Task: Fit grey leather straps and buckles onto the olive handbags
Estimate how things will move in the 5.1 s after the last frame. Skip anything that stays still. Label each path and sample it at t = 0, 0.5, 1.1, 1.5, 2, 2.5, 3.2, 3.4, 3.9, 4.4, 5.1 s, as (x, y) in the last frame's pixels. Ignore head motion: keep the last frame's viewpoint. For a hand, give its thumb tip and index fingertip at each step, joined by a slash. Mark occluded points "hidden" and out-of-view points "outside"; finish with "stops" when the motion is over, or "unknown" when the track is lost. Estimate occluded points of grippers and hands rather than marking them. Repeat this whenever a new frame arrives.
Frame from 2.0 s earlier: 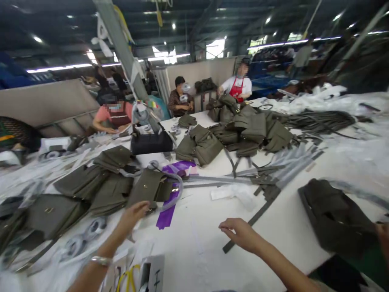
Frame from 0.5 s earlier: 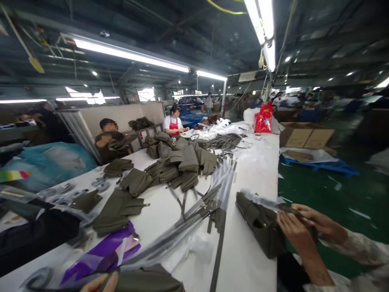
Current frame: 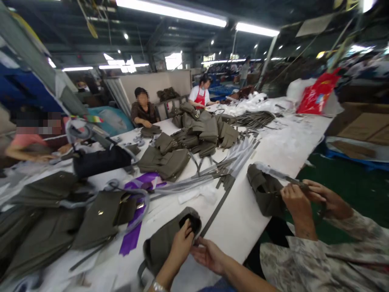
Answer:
olive leather handbag: (170, 242) (176, 231) (177, 242) (172, 247) (171, 257) (174, 242) (174, 242) (174, 242) (174, 242) (174, 242) (167, 251)
grey leather strap in white wrapping: (179, 188) (179, 188) (179, 188) (179, 188) (179, 188) (187, 186) (163, 230) (155, 236) (120, 248) (148, 252) (147, 256)
left hand: (193, 232)/(191, 218) (184, 245)/(175, 216) (172, 243)/(176, 220) (174, 245)/(173, 225) (172, 228)/(173, 219) (186, 204)/(185, 191) (180, 235)/(168, 246) (165, 252)/(154, 259) (128, 267)/(119, 274) (182, 241)/(186, 230) (188, 228)/(185, 237)
right hand: (201, 230)/(199, 239) (197, 242)/(189, 230) (189, 273)/(183, 275) (217, 217)/(214, 215) (210, 183)/(207, 178) (204, 183)/(204, 184) (217, 215)/(205, 210) (229, 216)/(219, 217) (233, 217)/(226, 219) (209, 227)/(200, 230) (202, 230)/(198, 217)

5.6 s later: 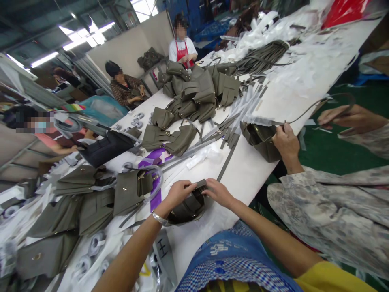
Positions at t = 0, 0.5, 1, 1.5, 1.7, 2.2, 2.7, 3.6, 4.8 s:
grey leather strap in white wrapping: (166, 210) (164, 209) (166, 215) (166, 215) (165, 215) (161, 218) (163, 216) (165, 218) (165, 228)
left hand: (196, 184)/(193, 192) (197, 195)/(193, 200) (199, 199)/(195, 205) (202, 200)/(200, 205) (200, 201)/(198, 206) (201, 203)/(198, 211) (205, 202)/(200, 201) (205, 210)/(204, 201) (203, 209)/(199, 206)
right hand: (202, 192)/(200, 186) (203, 204)/(202, 196) (202, 202)/(202, 196) (202, 204)/(201, 199) (201, 205)/(200, 196) (201, 207)/(199, 201) (207, 205)/(202, 198) (211, 204)/(210, 202) (207, 208)/(206, 206)

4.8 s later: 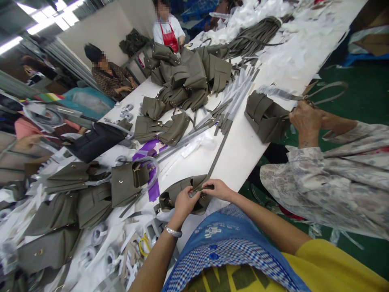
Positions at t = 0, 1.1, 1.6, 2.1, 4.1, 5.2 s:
olive leather handbag: (185, 195) (185, 195) (180, 201) (180, 201) (179, 202) (173, 209)
grey leather strap in white wrapping: (164, 213) (161, 207) (169, 213) (154, 214) hidden (186, 217)
left hand: (199, 192)/(195, 190) (198, 188)/(196, 185) (168, 215)/(184, 216) (129, 213)/(138, 201) (143, 216)/(142, 208) (148, 207)/(151, 197)
right hand: (203, 191)/(202, 189) (203, 187)/(202, 187) (180, 209)/(183, 208) (165, 207)/(166, 207) unknown

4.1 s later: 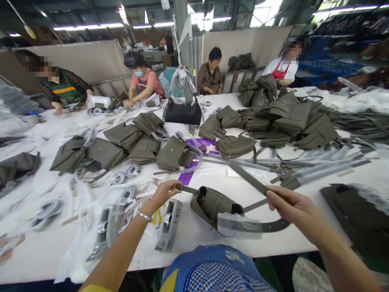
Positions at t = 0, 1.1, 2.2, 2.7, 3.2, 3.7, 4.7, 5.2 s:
olive leather handbag: (216, 209) (214, 212) (225, 221) (224, 223) (221, 224) (222, 225) (220, 225) (244, 219)
grey leather strap in white wrapping: hidden (221, 230) (229, 226) (229, 222) (232, 216) (229, 216) (229, 213) (247, 217)
left hand: (181, 192)/(182, 184) (198, 191)/(200, 185) (224, 205)/(220, 206) (223, 207)/(222, 206) (221, 206)/(220, 203) (218, 201)/(221, 194) (219, 202)/(224, 198) unknown

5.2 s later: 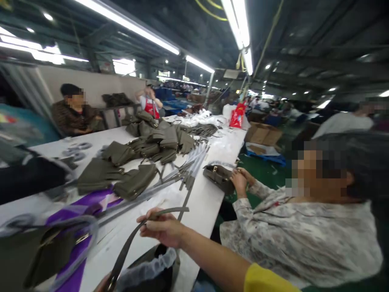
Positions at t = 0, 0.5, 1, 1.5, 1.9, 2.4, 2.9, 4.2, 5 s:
olive leather handbag: (149, 274) outside outside outside outside outside outside (124, 291) (153, 270)
grey leather strap in white wrapping: (148, 270) (143, 279) (143, 282) (135, 290) outside outside (143, 284) (134, 291) (163, 258)
right hand: (149, 225)/(146, 218) (139, 265)/(137, 269) (146, 254)/(149, 262) outside/(116, 279) (128, 287)/(126, 280) (127, 283)/(124, 275) (130, 274)/(130, 267) (147, 209)/(137, 214) (172, 199)/(173, 207)

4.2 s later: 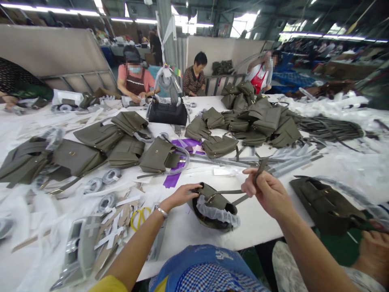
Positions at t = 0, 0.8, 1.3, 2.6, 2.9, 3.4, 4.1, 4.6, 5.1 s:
olive leather handbag: (211, 208) (235, 216) (202, 235) (199, 228) (202, 231) (205, 227) (207, 221) (199, 221) (206, 230)
grey leather strap in white wrapping: (218, 214) (246, 216) (244, 215) (236, 226) (237, 227) (232, 220) (224, 210) (217, 206) (231, 206)
left hand: (199, 192)/(203, 185) (220, 209)/(224, 199) (240, 221)/(233, 214) (239, 237)/(235, 222) (243, 245)/(239, 230) unknown
right hand: (258, 174)/(244, 171) (281, 182)/(276, 189) (254, 207)/(251, 215) (246, 227)/(244, 235) (243, 232)/(246, 241) unknown

